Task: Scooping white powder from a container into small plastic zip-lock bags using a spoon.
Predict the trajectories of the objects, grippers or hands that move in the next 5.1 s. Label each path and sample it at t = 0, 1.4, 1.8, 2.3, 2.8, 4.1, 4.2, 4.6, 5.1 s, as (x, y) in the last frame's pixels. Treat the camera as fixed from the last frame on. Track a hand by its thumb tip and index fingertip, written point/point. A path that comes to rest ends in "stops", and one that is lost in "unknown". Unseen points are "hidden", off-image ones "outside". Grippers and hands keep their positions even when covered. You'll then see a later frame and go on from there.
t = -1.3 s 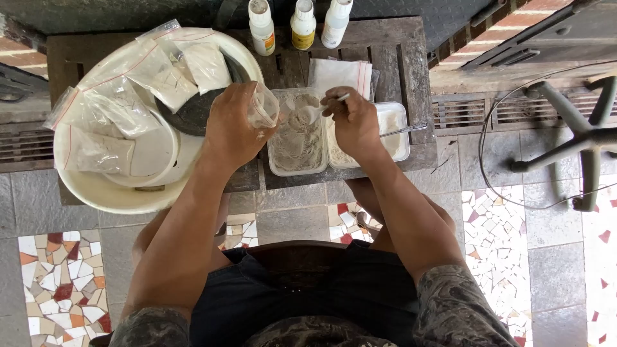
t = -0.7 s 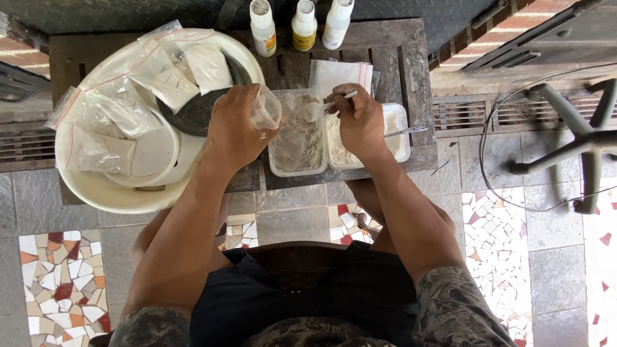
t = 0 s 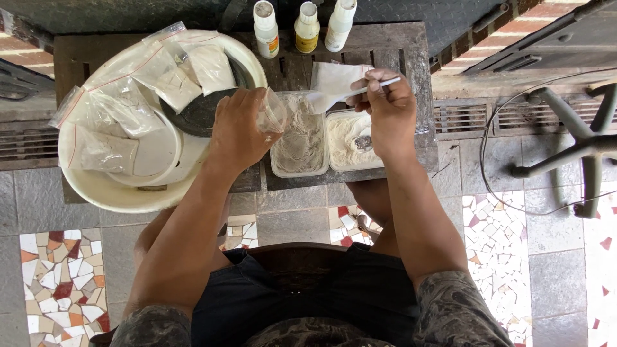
small clear zip-lock bag of powder: (271, 113) (282, 120) (290, 119) (306, 99) (304, 99) (297, 104) (296, 106) (304, 105) (301, 119)
white plastic spoon: (351, 93) (323, 99) (332, 107) stops
left hand: (284, 126)/(266, 95) (292, 131)/(278, 101) (299, 135)/(286, 101) (273, 102)/(293, 100) (276, 102)/(296, 104) (254, 95)/(272, 93) (252, 94)/(275, 92) (260, 98)/(271, 91) (322, 148)/(295, 91)
right hand: (376, 81)/(370, 79) (330, 102)/(351, 74) (284, 142)/(290, 122) (318, 115)/(320, 122) (333, 105)/(335, 115) (324, 115)/(329, 123) (319, 113)/(328, 120) (332, 104)/(338, 114) (307, 128)/(309, 128)

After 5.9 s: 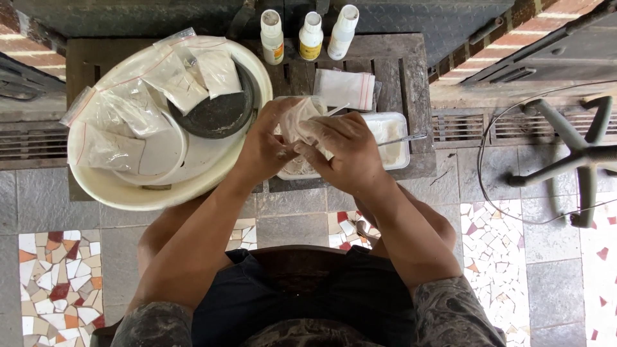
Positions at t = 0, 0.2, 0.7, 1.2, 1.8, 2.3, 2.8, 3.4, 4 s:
small clear zip-lock bag of powder: (302, 122) (300, 119) (300, 121) (300, 123) (297, 128) (280, 111) (263, 101) stops
white plastic spoon: (334, 111) (334, 111) (334, 111) (334, 111) (334, 111) (324, 117) (320, 113) (312, 113) (317, 106)
left hand: (312, 141)/(301, 98) (305, 137)/(294, 101) (311, 137)/(295, 101) (316, 145)/(304, 104) (315, 147)/(304, 106) (295, 124)/(279, 92) (283, 114)/(261, 81) stops
right hand: (299, 143)/(299, 124) (307, 141)/(306, 124) (306, 137)/(311, 121) (302, 136)/(309, 131) (297, 144)/(294, 126) (334, 105)/(356, 84) (324, 110)/(319, 108) (314, 115)/(311, 110) (322, 113)/(320, 107)

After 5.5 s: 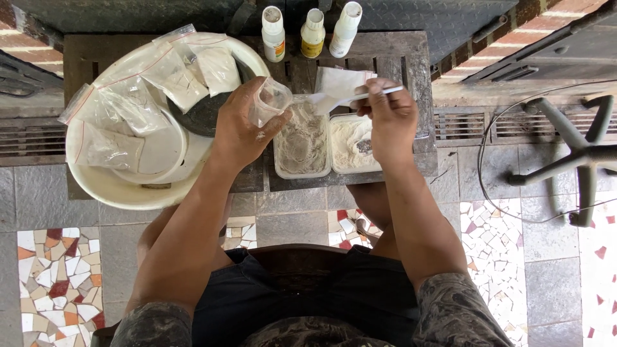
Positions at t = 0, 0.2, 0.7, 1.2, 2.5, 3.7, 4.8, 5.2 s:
small clear zip-lock bag of powder: (271, 102) (279, 108) (295, 120) (272, 102) (272, 102) (292, 114) (274, 103) (273, 103)
white plastic spoon: (355, 97) (364, 95) (333, 115) (349, 100) (320, 114) (348, 105) (321, 115) (320, 124)
left hand: (287, 112)/(263, 78) (293, 123)/(276, 84) (308, 137)/(298, 97) (287, 115)/(267, 77) (291, 114)/(266, 73) (302, 131)/(290, 92) (292, 114)/(268, 74) (291, 115)/(267, 75)
right hand: (377, 86)/(369, 86) (404, 84)/(393, 81) (341, 116)/(335, 111) (365, 97)/(359, 93) (325, 111)/(324, 109) (368, 101)/(361, 100) (327, 110)/(324, 108) (327, 115)/(324, 111)

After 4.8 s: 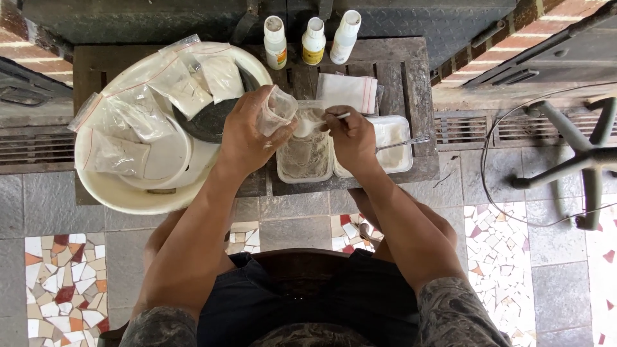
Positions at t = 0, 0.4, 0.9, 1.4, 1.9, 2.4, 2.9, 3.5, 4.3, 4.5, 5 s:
small clear zip-lock bag of powder: (276, 111) (275, 110) (276, 111) (276, 111) (278, 112) (297, 125) (284, 116) (301, 124) (308, 106) stops
white plastic spoon: (322, 121) (322, 131) (326, 125) (323, 126) (360, 105) (336, 119) (341, 113) hidden hidden hidden hidden
left hand: (293, 121)/(270, 83) (293, 122)/(269, 83) (293, 120)/(270, 83) (293, 121)/(270, 83) (292, 123)/(273, 86) (306, 142)/(298, 105) (298, 132)/(280, 91) (317, 139)/(298, 101) (288, 118)/(289, 111) (273, 112)/(277, 114) (279, 118)/(285, 116)
right hand: (328, 117)/(325, 115) (329, 122)/(325, 117) (339, 115)/(335, 111) (332, 118)/(330, 114) (378, 97)/(374, 92) (349, 117)/(348, 109) (355, 107)/(352, 101) (299, 141)/(305, 124) (344, 113)/(344, 119) (353, 111)/(352, 115) (351, 109)/(350, 110)

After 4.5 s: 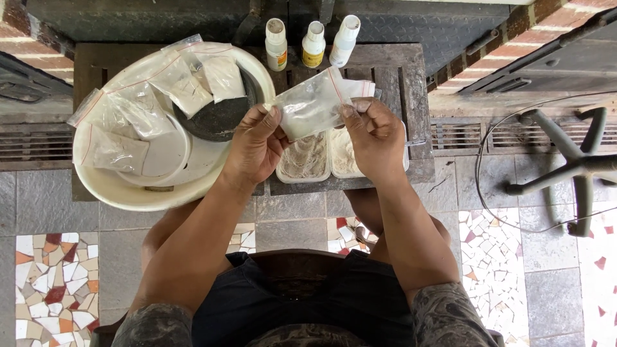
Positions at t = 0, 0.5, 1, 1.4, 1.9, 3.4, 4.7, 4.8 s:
small clear zip-lock bag of powder: (309, 104) (310, 106) (309, 105) (303, 119) (304, 124) (299, 137) (270, 109) (270, 109)
white plastic spoon: hidden hidden hidden hidden hidden (335, 118) (323, 114) (321, 117)
left hand: (273, 110)/(277, 113) (279, 117)/(285, 115) (269, 105)/(285, 107) (269, 106)/(285, 108) (272, 101)/(296, 113) (285, 117)/(290, 123) (256, 92)/(256, 101) (256, 92)/(256, 101)
right hand: (352, 110)/(350, 114) (350, 108)/(349, 110) (347, 108)/(347, 109) (331, 116)/(337, 115) (331, 115)/(339, 114) (315, 154)/(315, 141) (334, 111)/(328, 111) (327, 114)/(323, 114)

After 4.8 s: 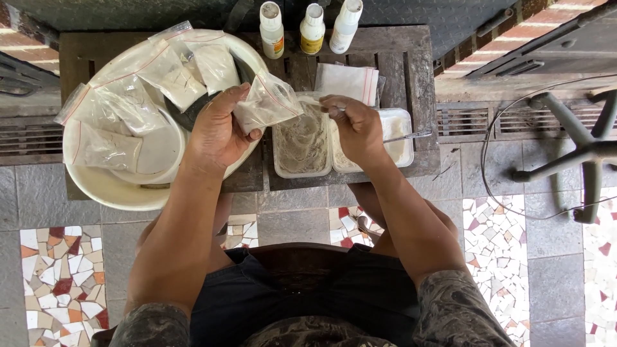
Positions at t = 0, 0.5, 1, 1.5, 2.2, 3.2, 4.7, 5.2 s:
small clear zip-lock bag of powder: (267, 102) (266, 102) (267, 103) (266, 102) (267, 103) (266, 102) (267, 103) (277, 112)
white plastic spoon: (321, 109) (306, 120) (307, 135) (315, 119) (312, 127) (324, 111) (361, 95) (364, 96)
left hand: (252, 84)/(252, 94) (250, 84)/(249, 95) (249, 84)/(248, 96) (249, 84)/(248, 95) (251, 86)/(247, 97) (250, 85)/(246, 98) (251, 86)/(246, 97) (263, 93)/(258, 102)
right hand: (328, 106)/(324, 105) (312, 122)/(305, 115) (312, 131)/(304, 131) (323, 115)/(319, 116) (321, 115)/(316, 110) (332, 110)/(329, 105) (397, 81)/(386, 75) (412, 88)/(403, 81)

